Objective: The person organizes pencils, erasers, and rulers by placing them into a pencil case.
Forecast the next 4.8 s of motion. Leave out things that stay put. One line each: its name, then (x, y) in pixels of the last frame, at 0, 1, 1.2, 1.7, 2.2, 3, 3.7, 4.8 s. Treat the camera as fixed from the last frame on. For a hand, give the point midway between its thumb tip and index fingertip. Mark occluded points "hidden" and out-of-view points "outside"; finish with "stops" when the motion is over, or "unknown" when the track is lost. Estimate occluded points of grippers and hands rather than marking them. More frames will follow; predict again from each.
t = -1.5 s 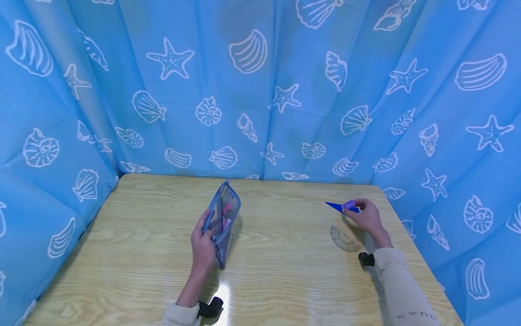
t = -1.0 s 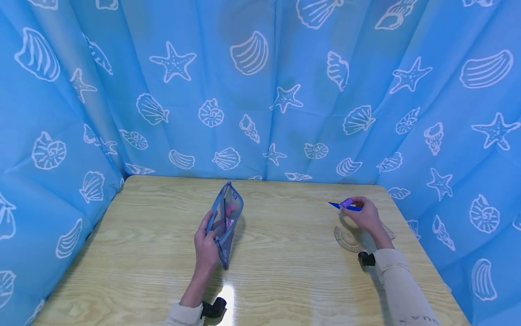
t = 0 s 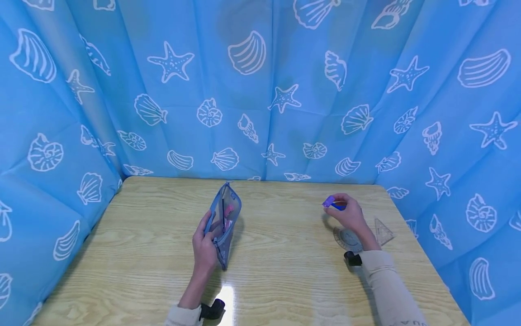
small purple eraser: (329, 201) (315, 201) (309, 201) (290, 203) (269, 202) (255, 198) (243, 199) (227, 209)
right hand: (330, 201) (315, 202) (310, 201) (292, 204) (273, 203) (258, 200) (248, 200) (231, 208)

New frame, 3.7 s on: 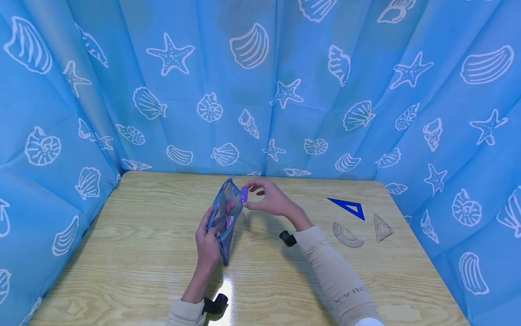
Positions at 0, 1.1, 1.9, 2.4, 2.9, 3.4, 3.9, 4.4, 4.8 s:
small purple eraser: (244, 195) (227, 205) hidden hidden hidden hidden hidden hidden hidden
right hand: (249, 196) (232, 204) (251, 198) (267, 204) (287, 209) (308, 213) (332, 222) (344, 230) (346, 234)

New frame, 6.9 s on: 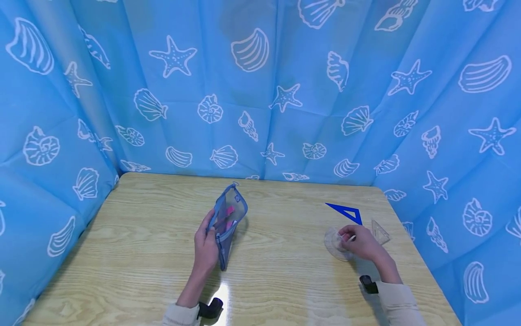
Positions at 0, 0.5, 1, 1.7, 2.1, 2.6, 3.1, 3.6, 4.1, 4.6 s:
clear protractor: (336, 244) (320, 235) (298, 229) (268, 210) (254, 201) (237, 202) (230, 207) (224, 214) hidden hidden
right hand: (340, 236) (322, 228) (300, 222) (270, 204) (256, 197) (246, 197) (241, 197) (236, 201) (236, 202) (274, 209)

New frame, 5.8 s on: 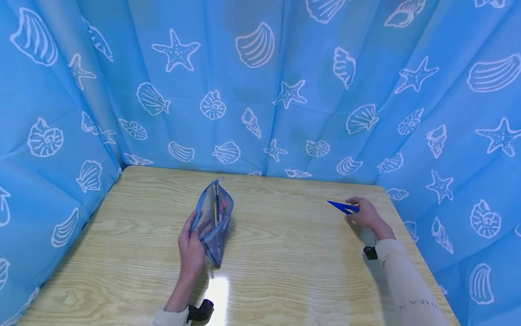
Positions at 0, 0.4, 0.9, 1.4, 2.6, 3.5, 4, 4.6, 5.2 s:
blue triangle ruler: (348, 209) (350, 211) (350, 214) (349, 213) (340, 210) (338, 206) (332, 207) (304, 206) (278, 201)
left hand: (202, 217) (201, 218) (206, 216) (213, 214) stops
right hand: (347, 206) (349, 208) (350, 210) (349, 209) (342, 202) (343, 198) (338, 199) (310, 198) (285, 191)

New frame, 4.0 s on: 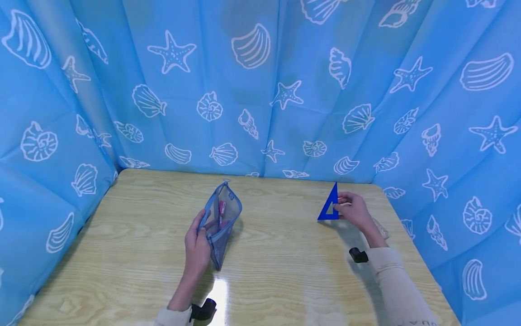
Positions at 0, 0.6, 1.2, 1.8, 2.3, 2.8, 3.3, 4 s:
blue triangle ruler: (331, 206) (303, 206) (277, 200) (256, 188) (232, 202) (225, 208) (224, 213) (222, 220)
right hand: (335, 199) (308, 198) (283, 192) (263, 180) (239, 192) (232, 200) (231, 203) (232, 198)

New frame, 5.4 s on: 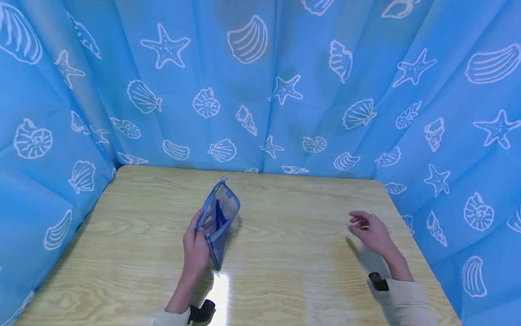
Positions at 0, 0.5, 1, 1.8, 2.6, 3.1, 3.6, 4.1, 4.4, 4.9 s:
clear triangle ruler: (378, 230) (378, 230) (379, 227) (377, 227) (375, 229) (372, 230) (369, 229) (363, 225) (359, 224) (355, 223)
right hand: (349, 218) (383, 222) (380, 226) (379, 225) (378, 226) (377, 222) (374, 221) (367, 216) (363, 214) (359, 212)

